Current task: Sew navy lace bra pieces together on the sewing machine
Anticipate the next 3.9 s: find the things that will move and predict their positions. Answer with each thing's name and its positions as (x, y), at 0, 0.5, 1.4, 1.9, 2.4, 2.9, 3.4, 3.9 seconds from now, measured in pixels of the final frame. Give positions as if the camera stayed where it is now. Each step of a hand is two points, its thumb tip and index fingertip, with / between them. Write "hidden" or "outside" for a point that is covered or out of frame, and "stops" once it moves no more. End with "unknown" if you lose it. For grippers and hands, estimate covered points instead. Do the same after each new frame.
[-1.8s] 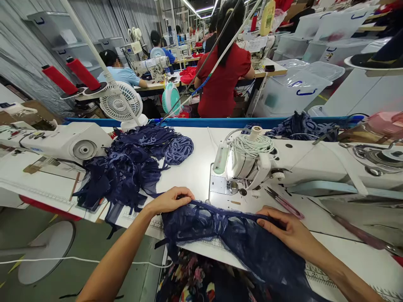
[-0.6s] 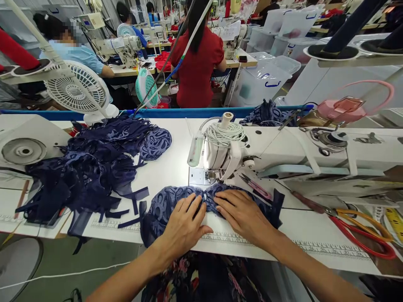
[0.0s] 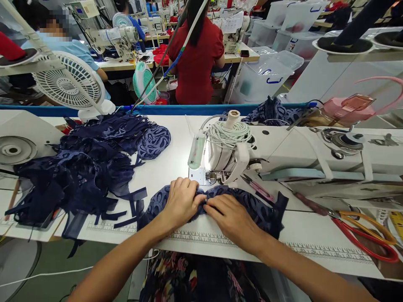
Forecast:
left hand: (201, 194)/(200, 190) (202, 186)/(201, 188) (222, 241)/(218, 215) (220, 241)/(218, 217) (221, 241)/(216, 213) (203, 209)/(209, 199) (205, 207)/(210, 195) (205, 209)/(210, 195)
right hand: (213, 209)/(205, 208) (212, 212)/(204, 212) (206, 197)/(207, 197) (208, 191)/(204, 194) (207, 189)/(204, 193) (217, 203)/(209, 202) (217, 201)/(211, 196) (216, 203)/(210, 193)

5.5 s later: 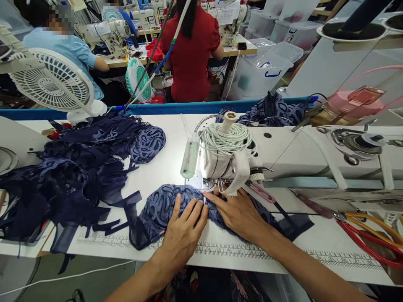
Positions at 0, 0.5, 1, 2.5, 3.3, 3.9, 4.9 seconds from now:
navy lace bra: (207, 206) (206, 206) (205, 213) (198, 218) (212, 208) (212, 211) (209, 210)
left hand: (200, 222)/(209, 208) (197, 218)/(207, 209) (204, 213)/(208, 211) (199, 224)/(199, 223) (180, 221)/(180, 218) (216, 241)/(211, 214) (218, 240)/(213, 215)
right hand: (220, 202)/(205, 193) (223, 196)/(220, 195) (218, 237)/(209, 231) (211, 223)/(205, 220) (273, 220)/(263, 204) (231, 221)/(222, 213) (220, 205)/(210, 203)

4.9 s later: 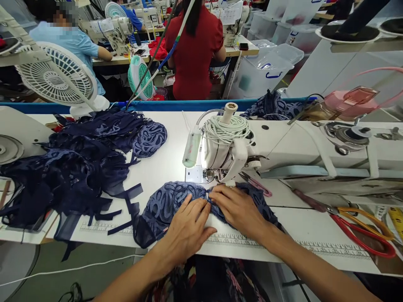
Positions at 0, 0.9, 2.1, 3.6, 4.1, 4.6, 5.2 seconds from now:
navy lace bra: (208, 201) (206, 205) (220, 204) (209, 196) (210, 201) stops
pink thread snips: (257, 185) (256, 201) hidden (265, 183) stops
left hand: (217, 229)/(212, 206) (205, 199)/(198, 200) (220, 201)/(215, 205) (202, 221)/(206, 197) (207, 216)/(210, 201) (206, 215)/(210, 202) (197, 216)/(204, 204)
right hand: (219, 197)/(209, 195) (256, 201)/(251, 204) (224, 213)/(230, 229) (225, 208)/(214, 204) (211, 184)/(212, 189) (206, 187)/(212, 189) (215, 189)/(215, 190)

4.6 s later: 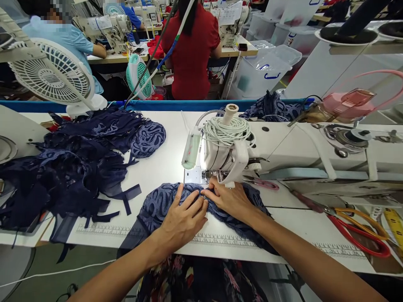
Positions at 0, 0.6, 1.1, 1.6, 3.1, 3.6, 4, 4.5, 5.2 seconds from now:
navy lace bra: (208, 201) (212, 213) (209, 205) (212, 210) (212, 207) (213, 207) (216, 216) stops
left hand: (205, 217)/(209, 203) (196, 217)/(203, 205) (190, 203)/(201, 197) (199, 217)/(208, 205) (209, 222)/(209, 214) (202, 192)/(200, 187) (203, 199)/(206, 194) (203, 197)/(204, 198) (200, 198)/(203, 198)
right hand: (205, 188)/(211, 190) (214, 190)/(214, 191) (216, 206)/(207, 199) (209, 191)/(206, 189) (215, 204)/(207, 198) (217, 197)/(210, 188) (213, 196)/(210, 199) stops

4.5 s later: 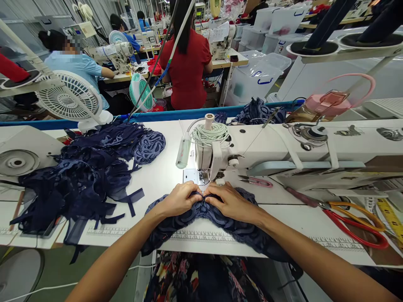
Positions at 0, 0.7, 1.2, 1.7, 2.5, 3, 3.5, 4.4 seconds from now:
navy lace bra: (204, 206) (203, 206) (217, 213) hidden hidden hidden hidden hidden
left hand: (200, 196)/(201, 197) (198, 197)/(201, 198) (188, 252)/(193, 230) outside unknown
right hand: (208, 198)/(205, 200) (208, 197)/(207, 201) (235, 250)/(223, 226) unknown

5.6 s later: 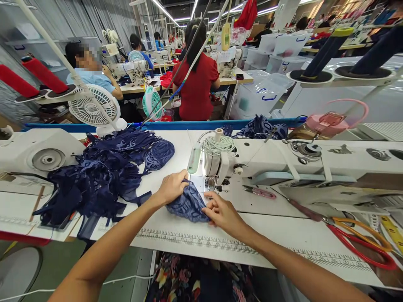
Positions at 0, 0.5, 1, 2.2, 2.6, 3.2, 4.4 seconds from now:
navy lace cup piece: (188, 203) (186, 188) (183, 184) (192, 171) (194, 174) (186, 174) (188, 170)
left hand: (187, 183)/(188, 183) (196, 199)/(205, 188) (189, 198)/(200, 186) (196, 187)/(206, 189) (195, 184)/(203, 187) (193, 180)/(200, 181) (209, 186)/(205, 197)
right hand: (203, 209)/(202, 199) (212, 209)/(205, 207) unknown

